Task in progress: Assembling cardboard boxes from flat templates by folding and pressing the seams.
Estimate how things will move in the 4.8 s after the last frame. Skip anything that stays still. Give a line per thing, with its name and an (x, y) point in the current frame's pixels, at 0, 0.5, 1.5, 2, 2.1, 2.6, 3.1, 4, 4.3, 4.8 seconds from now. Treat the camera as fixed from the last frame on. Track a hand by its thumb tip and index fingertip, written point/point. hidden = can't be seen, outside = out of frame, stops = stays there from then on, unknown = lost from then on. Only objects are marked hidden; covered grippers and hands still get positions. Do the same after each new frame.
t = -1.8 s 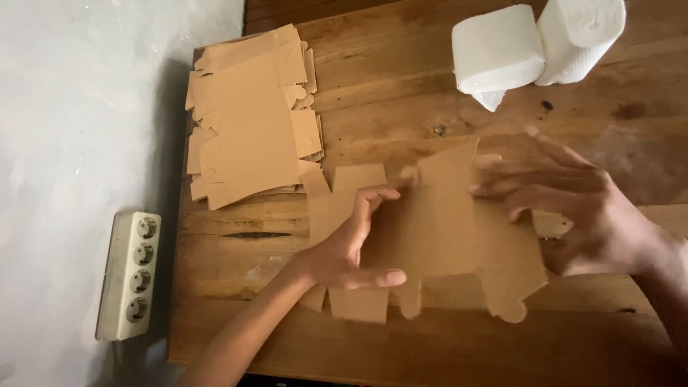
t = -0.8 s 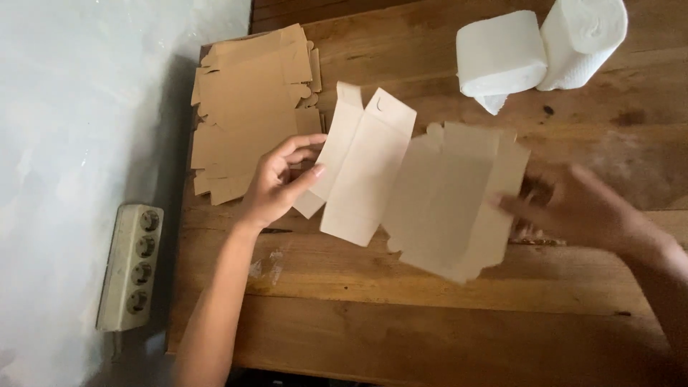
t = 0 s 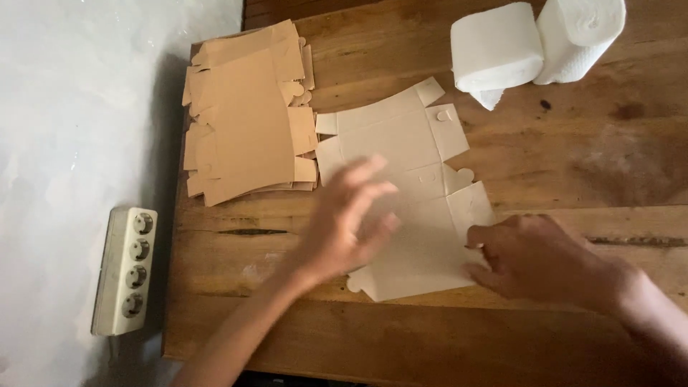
flat cardboard box template: (404, 191) (392, 191) stops
left hand: (393, 219)/(392, 185) (429, 280)/(415, 198) (431, 280)/(420, 238) (425, 281)/(425, 268) (425, 280)/(426, 267) stops
right hand: (471, 271)/(483, 258) (453, 275)/(450, 269) (438, 256)/(438, 233) (445, 279)/(439, 243) (443, 278)/(441, 246) (441, 254)/(440, 238) (444, 278)/(440, 243) (440, 262)/(443, 240) (444, 282)/(435, 239) (440, 264)/(436, 236)

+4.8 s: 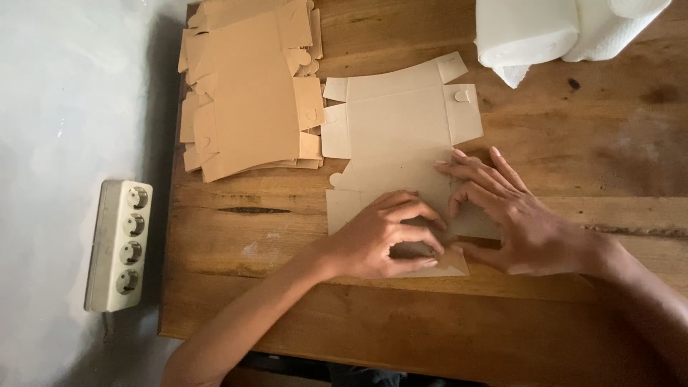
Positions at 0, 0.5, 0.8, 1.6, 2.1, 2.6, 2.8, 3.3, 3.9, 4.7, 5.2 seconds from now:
left hand: (431, 265)/(438, 253) (327, 237)/(371, 181) (339, 253)/(371, 175) (372, 245)/(375, 170) (374, 271)/(373, 167) (370, 255)/(375, 159) (370, 245)/(376, 160) (370, 273)/(374, 162) (371, 251)/(378, 165) (368, 258)/(375, 166) (366, 260)/(374, 163)
right hand: (452, 250)/(450, 220) (457, 241)/(449, 214) (459, 265)/(438, 213) (431, 249)/(380, 251) (421, 261)/(378, 255) (416, 276)/(378, 258) (417, 280)/(378, 258) (421, 281)/(379, 257) (425, 276)/(383, 256) (439, 303)/(380, 256) (430, 274)/(385, 256)

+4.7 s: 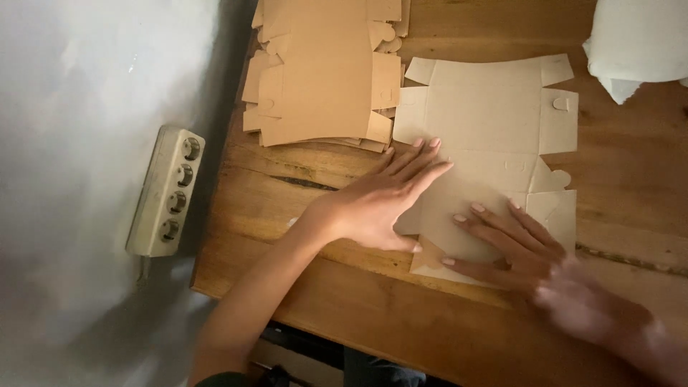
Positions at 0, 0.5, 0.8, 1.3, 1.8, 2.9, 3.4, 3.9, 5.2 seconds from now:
flat cardboard box template: (482, 172) (482, 171) (480, 175) (478, 179) (478, 177) (478, 176) (487, 177) (494, 165) (487, 151)
left hand: (420, 256)/(449, 162) (419, 258)/(449, 159) (419, 257)/(449, 160) (415, 268)/(448, 158) (413, 267)/(449, 158) (418, 249)/(430, 234) (404, 258)/(411, 243) (414, 219)/(408, 206) (446, 242)/(494, 224)
right hand: (517, 321)/(446, 258) (489, 286)/(450, 258) (486, 285)/(446, 262) (512, 268)/(447, 266) (487, 255)/(453, 262) (559, 266)/(542, 265) (558, 263)/(545, 261) (546, 245)/(556, 243) (521, 236)/(538, 211)

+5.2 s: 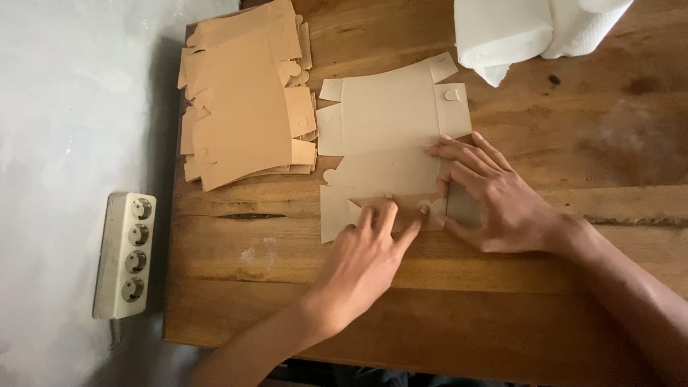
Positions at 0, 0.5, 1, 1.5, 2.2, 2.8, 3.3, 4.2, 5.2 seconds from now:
left hand: (380, 241)/(418, 214) (393, 248)/(432, 221) (385, 243)/(427, 220) (383, 245)/(427, 219) (385, 243)/(423, 217) (387, 241)/(420, 209) stops
right hand: (435, 221)/(444, 195) (446, 198)/(447, 190) (434, 223)/(440, 194) (438, 195)/(443, 187) (436, 224)/(423, 185) (438, 202)/(426, 176) (432, 224)/(419, 177) (434, 226)/(420, 176) (435, 211)/(422, 173)

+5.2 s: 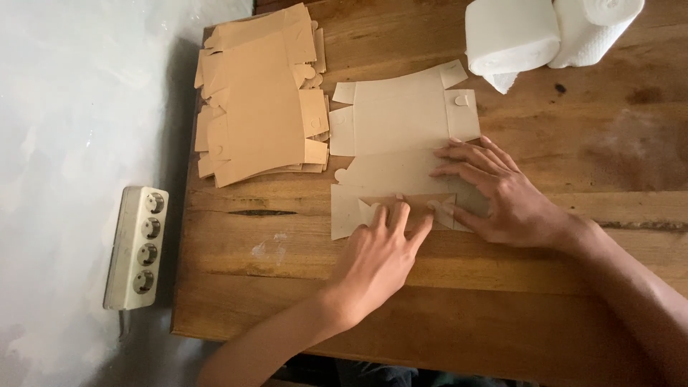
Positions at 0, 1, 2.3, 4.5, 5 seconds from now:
left hand: (397, 242)/(428, 210) (363, 224)/(398, 196) (362, 218)/(364, 176) (363, 221)/(365, 177) (364, 210)/(363, 179)
right hand: (444, 210)/(432, 173) (467, 210)/(409, 192) (444, 227)/(382, 219) unknown

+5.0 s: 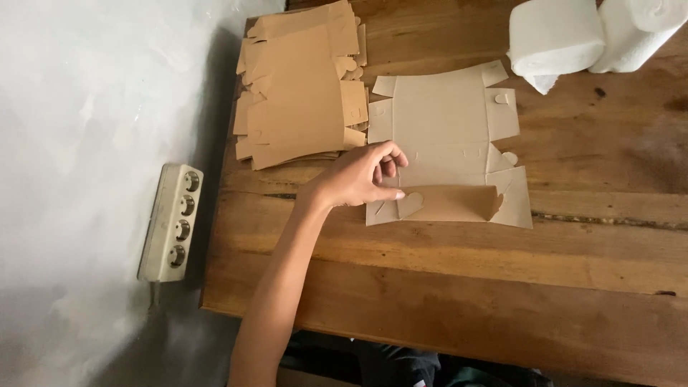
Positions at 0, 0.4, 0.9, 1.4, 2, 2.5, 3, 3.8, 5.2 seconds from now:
flat cardboard box template: (444, 148) (445, 151) (440, 150) (443, 151) (442, 148) (442, 147) (441, 147) (442, 159) (488, 233)
left hand: (401, 198)/(400, 169) (404, 206)/(401, 169) (399, 218)/(402, 173) (398, 193)/(400, 175) (404, 208)/(403, 172) (398, 190)/(401, 172) (413, 217)/(402, 172) (384, 222)/(402, 233) (578, 262)/(567, 215)

